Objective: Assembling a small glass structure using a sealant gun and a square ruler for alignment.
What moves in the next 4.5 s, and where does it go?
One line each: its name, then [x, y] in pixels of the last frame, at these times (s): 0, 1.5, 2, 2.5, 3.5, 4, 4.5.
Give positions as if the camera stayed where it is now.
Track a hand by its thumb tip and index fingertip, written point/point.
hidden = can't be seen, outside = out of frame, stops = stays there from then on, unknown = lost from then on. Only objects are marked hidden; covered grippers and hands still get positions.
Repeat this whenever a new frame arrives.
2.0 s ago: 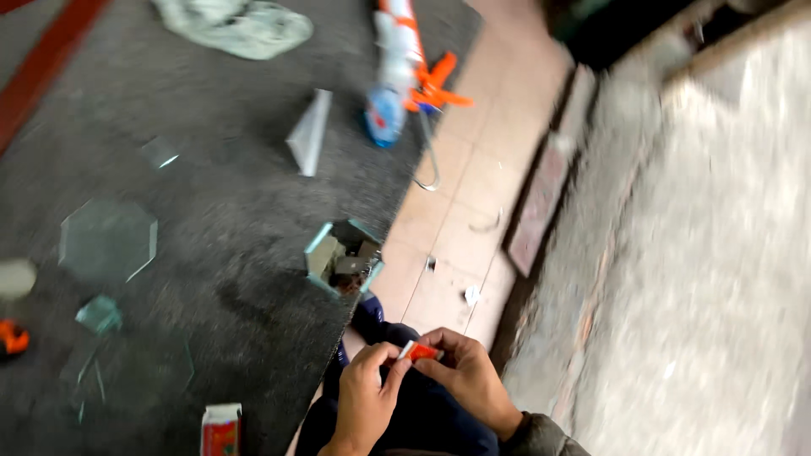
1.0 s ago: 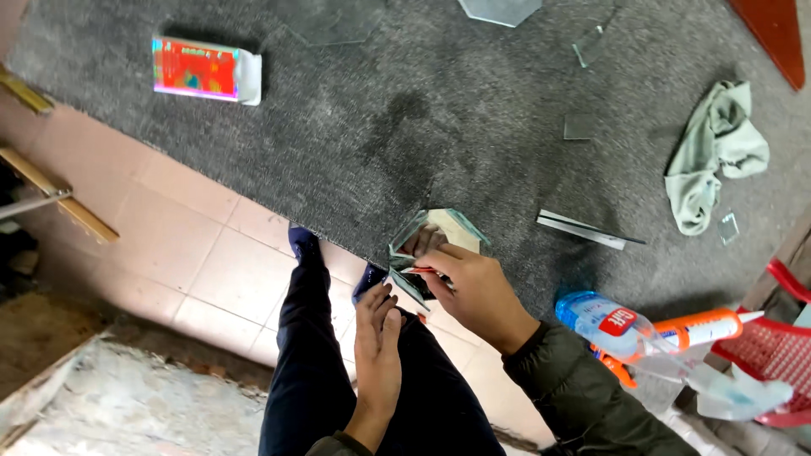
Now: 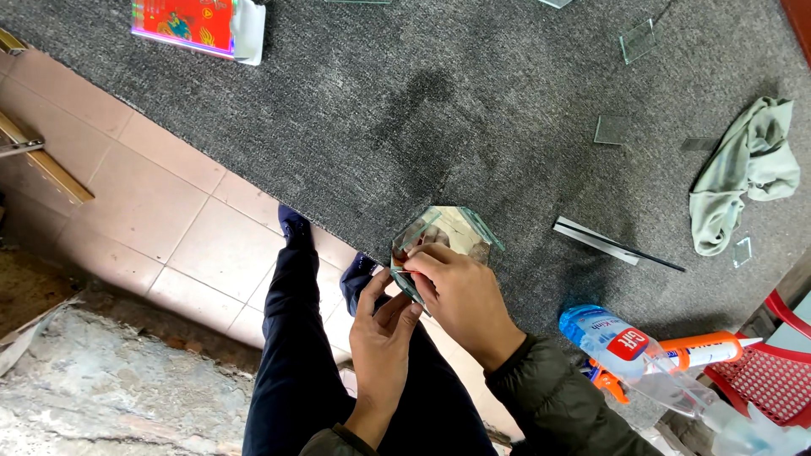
folded red-backed playing card: [403, 269] [416, 282] hidden hidden [460, 275] [451, 269] [442, 276]
left hand: [417, 305]/[392, 271] [416, 302]/[388, 270] [415, 302]/[387, 270] [415, 302]/[387, 270] [413, 302]/[382, 271] [414, 304]/[375, 272] [415, 306]/[371, 271]
right hand: [412, 270]/[409, 271] [425, 284]/[425, 286] [430, 289]/[428, 291] [436, 293]/[433, 296] [479, 287]/[471, 283] [438, 274]/[441, 268] [399, 270]/[387, 274]

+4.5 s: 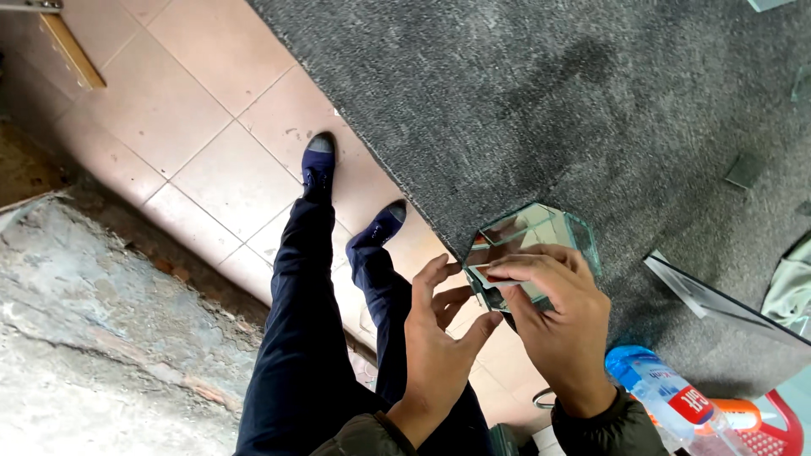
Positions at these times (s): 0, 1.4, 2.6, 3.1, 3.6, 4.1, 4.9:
folded red-backed playing card: [498, 279] [584, 297] [407, 273] stops
red playing card box: outside outside outside outside outside [127, 162] [154, 333]
left hand: [495, 314]/[448, 259] [414, 317]/[391, 266] [51, 176]/[90, 157] [239, 291]/[262, 266] outside [93, 138]/[211, 158] [135, 318]/[208, 339]
right hand: [504, 272]/[489, 274] [680, 347]/[669, 337] [502, 349]/[507, 344] [565, 420]/[552, 385] [386, 333]/[409, 305] [143, 209]/[177, 216] [156, 320]/[148, 325]

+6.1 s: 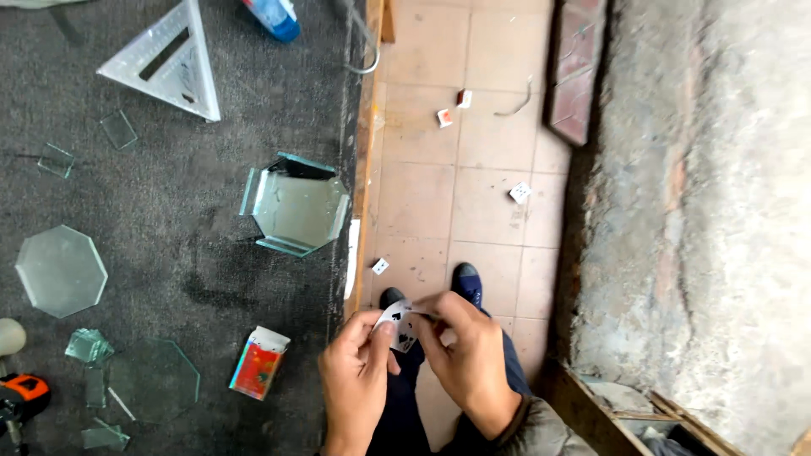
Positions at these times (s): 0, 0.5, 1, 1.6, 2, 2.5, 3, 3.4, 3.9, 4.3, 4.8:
folded red-backed playing card: [400, 326] [525, 334] outside outside [702, 341] [483, 357] [392, 280] [388, 212] [378, 190] [375, 191] [373, 194]

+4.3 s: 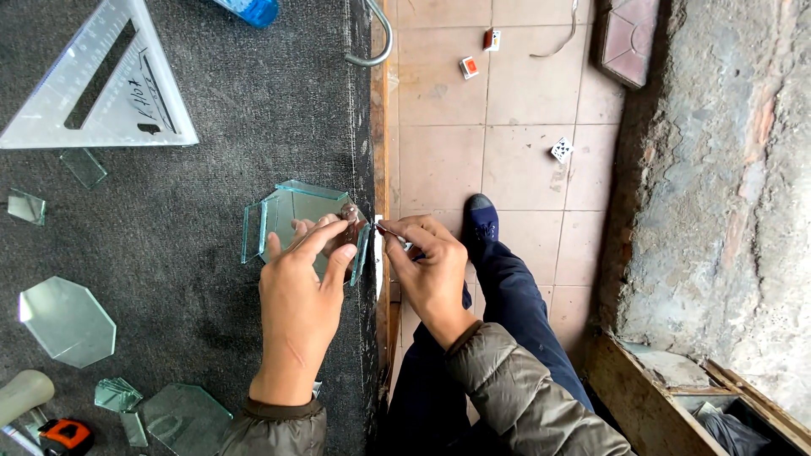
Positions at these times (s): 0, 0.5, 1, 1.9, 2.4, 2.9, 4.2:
folded red-backed playing card: [389, 232] [387, 235] [394, 229] [388, 237] [383, 248] [382, 262] [404, 271]
left hand: [352, 240]/[347, 222] [350, 239]/[352, 225] [360, 245]/[358, 231] [360, 247]/[359, 238] [356, 254]/[358, 242] [357, 254]/[358, 243] [359, 254]/[360, 233]
right hand: [389, 234]/[382, 224] [388, 240]/[379, 231] [396, 230]/[389, 226] [400, 239]/[404, 241] [400, 252]/[402, 258] [398, 263]/[400, 268] [417, 259]/[420, 257]

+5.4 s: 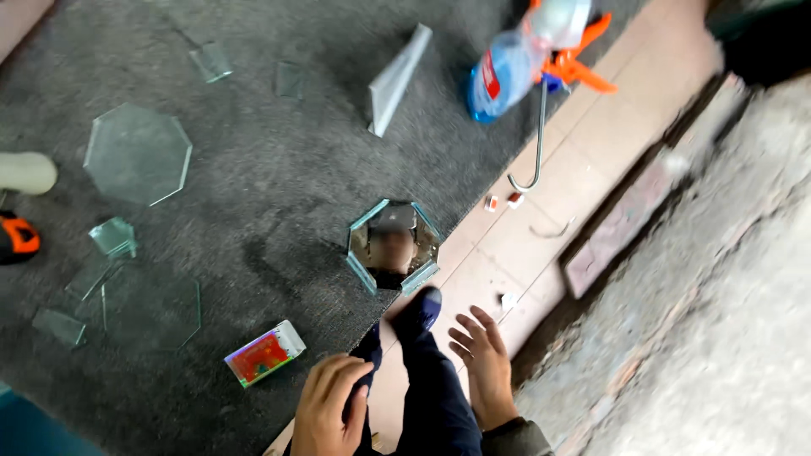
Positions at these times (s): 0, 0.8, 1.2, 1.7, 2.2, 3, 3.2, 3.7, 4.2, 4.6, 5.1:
red playing card box: [264, 353] [264, 353] [264, 353] [271, 346] [249, 353] [217, 381] [205, 391] stops
metal triangular square ruler: [397, 79] [397, 79] [397, 79] [397, 79] [397, 79] [192, 412] [240, 425] [293, 314] [305, 283] [311, 278] [315, 277]
left hand: [359, 382]/[366, 364] [371, 386]/[377, 370] [335, 386]/[339, 365] [299, 373]/[270, 327] [268, 372]/[239, 335] [230, 406]/[77, 321] [262, 414]/[245, 406] [287, 343]/[292, 338] [299, 307]/[302, 297] [304, 301]/[305, 292] [309, 300]/[309, 291]
right hand: [474, 325]/[472, 312] [465, 266]/[439, 250] [458, 275]/[430, 263] [384, 281]/[374, 260] [417, 153]/[410, 111] [199, 383]/[125, 455] [229, 370]/outside [406, 181]/[400, 166] [369, 219]/[333, 217] [362, 221]/[334, 227] [365, 220]/[340, 229]

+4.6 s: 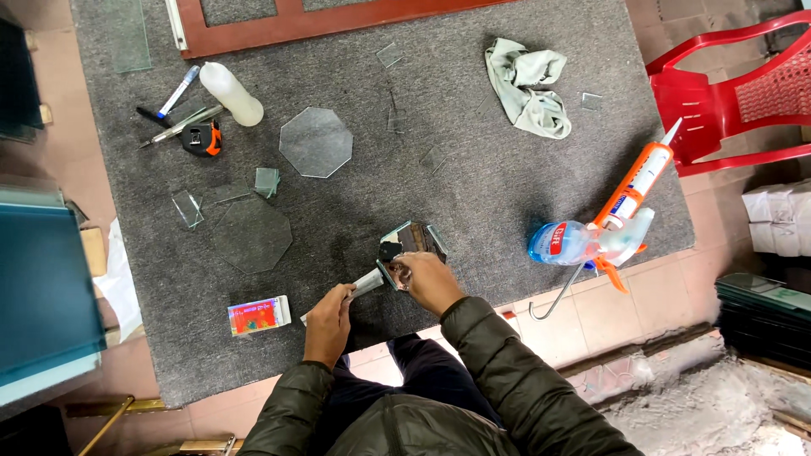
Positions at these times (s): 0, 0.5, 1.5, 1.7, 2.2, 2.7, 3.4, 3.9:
metal triangular square ruler: [360, 286] [362, 287] [237, 390] [217, 402] [171, 421] [159, 429] [201, 445] [287, 447]
left hand: [348, 299]/[353, 294] [351, 300]/[355, 294] [258, 390]/[245, 391] [253, 409]/[211, 380] [190, 455]/[174, 442] outside outside outside
right hand: [418, 272]/[395, 263] [417, 272]/[395, 266] [324, 387]/[327, 318] [304, 420]/[309, 364] outside/[260, 410] outside/[252, 442] outside/[347, 417] outside/[361, 439]

